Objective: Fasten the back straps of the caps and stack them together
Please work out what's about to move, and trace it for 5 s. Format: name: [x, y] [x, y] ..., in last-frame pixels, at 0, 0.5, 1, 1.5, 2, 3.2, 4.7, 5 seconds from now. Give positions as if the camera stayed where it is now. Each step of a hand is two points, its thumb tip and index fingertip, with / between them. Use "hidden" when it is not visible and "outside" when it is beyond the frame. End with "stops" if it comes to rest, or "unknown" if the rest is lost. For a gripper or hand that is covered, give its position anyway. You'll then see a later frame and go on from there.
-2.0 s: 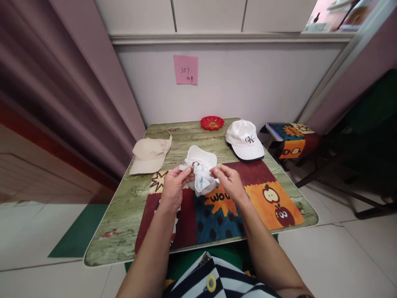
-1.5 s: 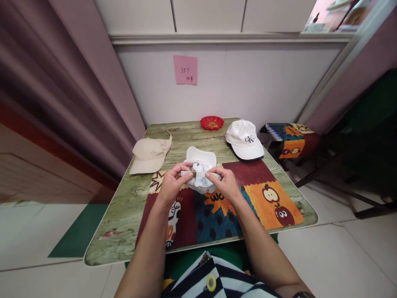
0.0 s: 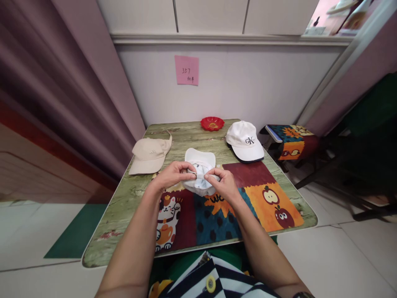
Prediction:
white cap with small blue logo: [200, 171] [199, 172] [198, 173] [197, 173] [197, 175] [201, 171] [243, 117] [244, 132]
left hand: [196, 179]/[195, 174] [194, 178]/[193, 176] [190, 177]/[190, 176] [181, 170]/[182, 171] [180, 176]/[186, 167] [182, 158]/[194, 152] [172, 157]/[184, 153] [174, 157]/[185, 153]
right hand: [206, 176]/[205, 179] [205, 177]/[205, 179] [211, 177]/[211, 179] [215, 172]/[213, 175] [216, 177]/[207, 168] [223, 157]/[211, 154] [260, 133]/[256, 129] [258, 145]/[254, 143]

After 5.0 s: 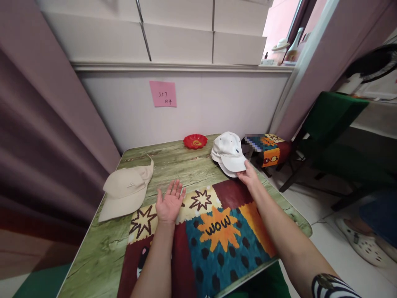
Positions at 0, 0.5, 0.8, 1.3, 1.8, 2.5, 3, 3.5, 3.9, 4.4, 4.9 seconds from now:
white cap with small blue logo: [230, 151] [230, 153] [230, 154] [228, 154] [228, 157] [237, 161] stops
beige cap: [126, 190] [126, 190] [126, 190] [126, 190] [126, 190] [128, 189] [195, 187] [208, 195] [202, 209] [204, 212] [204, 213]
left hand: [160, 189]/[173, 181] [162, 189]/[173, 181] [162, 189]/[173, 181] [162, 190]/[173, 182] [155, 195]/[157, 196] [124, 206]/[116, 201] [185, 224]/[178, 202] [189, 196]/[189, 190] [188, 204]/[186, 201] [186, 206]/[188, 207] [194, 210]/[192, 202]
right hand: [245, 161]/[241, 159] [245, 166]/[250, 167] [240, 164]/[254, 158] [227, 168]/[241, 158] [227, 170]/[243, 159] [219, 188]/[219, 178] [222, 172]/[213, 173] [224, 172]/[222, 166] [220, 205]/[219, 199] [226, 192]/[218, 198] [201, 207]/[205, 210]

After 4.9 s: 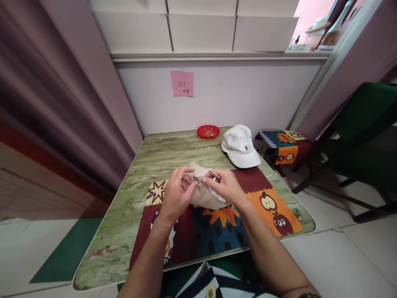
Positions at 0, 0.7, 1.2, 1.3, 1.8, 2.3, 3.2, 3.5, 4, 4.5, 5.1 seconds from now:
left hand: [196, 181]/[196, 175] [194, 183]/[196, 180] [195, 183]/[197, 177] [196, 182]/[198, 177] [196, 181]/[197, 177] [197, 183]/[199, 178] [200, 185]/[201, 179] stops
right hand: [202, 180]/[206, 184] [213, 171]/[213, 178] [204, 178]/[205, 185] [205, 178]/[205, 185] [205, 178]/[205, 184] [206, 179]/[207, 186] [209, 182]/[211, 189] [208, 181]/[208, 186] [210, 183]/[209, 187] [208, 184]/[207, 187] [205, 183]/[205, 187]

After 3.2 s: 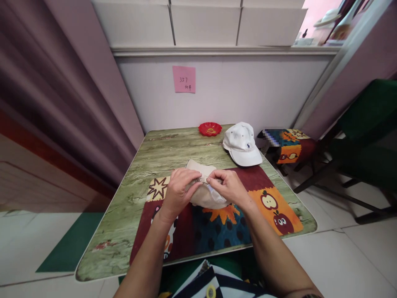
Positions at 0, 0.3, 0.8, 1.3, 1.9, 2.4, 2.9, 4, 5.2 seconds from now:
left hand: [201, 182]/[202, 177] [201, 183]/[202, 177] [201, 183]/[203, 178] [201, 184]/[204, 179] [200, 183]/[203, 179] [199, 184]/[202, 179] [200, 186]/[202, 180] [198, 184]/[198, 180] [197, 181]/[193, 182]
right hand: [210, 180]/[212, 187] [209, 179]/[208, 183] [211, 181]/[209, 184] [208, 181]/[208, 185] [205, 181]/[206, 184] [204, 179]/[205, 184] [207, 181]/[208, 183] [205, 179]/[205, 182] [203, 177]/[203, 180]

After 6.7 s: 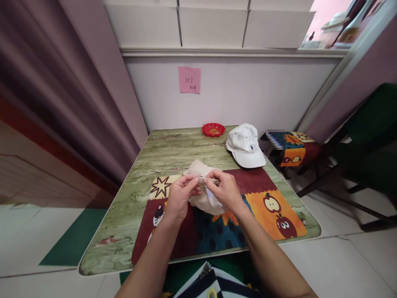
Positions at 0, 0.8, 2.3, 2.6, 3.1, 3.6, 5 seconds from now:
left hand: [201, 179]/[199, 178] [203, 183]/[201, 179] [192, 178]/[193, 181] [194, 181]/[194, 183] [198, 181]/[198, 184] [196, 176]/[194, 171] [194, 180]/[198, 180]
right hand: [206, 181]/[207, 184] [210, 181]/[211, 183] [205, 184]/[206, 187] [205, 179]/[208, 185] [205, 183]/[207, 187] [206, 181]/[208, 186] [223, 183]/[218, 182]

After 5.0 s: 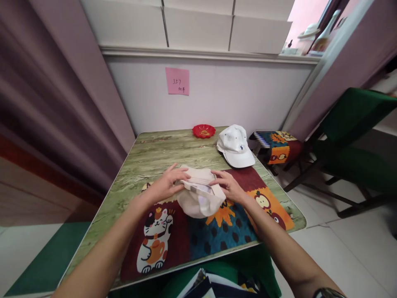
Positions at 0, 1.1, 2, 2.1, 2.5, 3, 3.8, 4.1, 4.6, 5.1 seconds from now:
beige cap: [200, 193] [194, 168] [235, 142] [236, 141] [236, 143] [234, 144] [230, 144] [232, 147] [233, 144] [227, 141]
left hand: [186, 185]/[190, 184] [175, 166]/[187, 160] [194, 186]/[196, 183] stops
right hand: [215, 186]/[210, 184] [215, 173]/[211, 169] [248, 153]/[248, 152] [249, 152]/[248, 151] [249, 154]/[250, 157] [247, 155]/[250, 161] [226, 137]/[232, 130] [223, 138]/[230, 133] [232, 157]/[245, 145] [227, 153]/[238, 142]

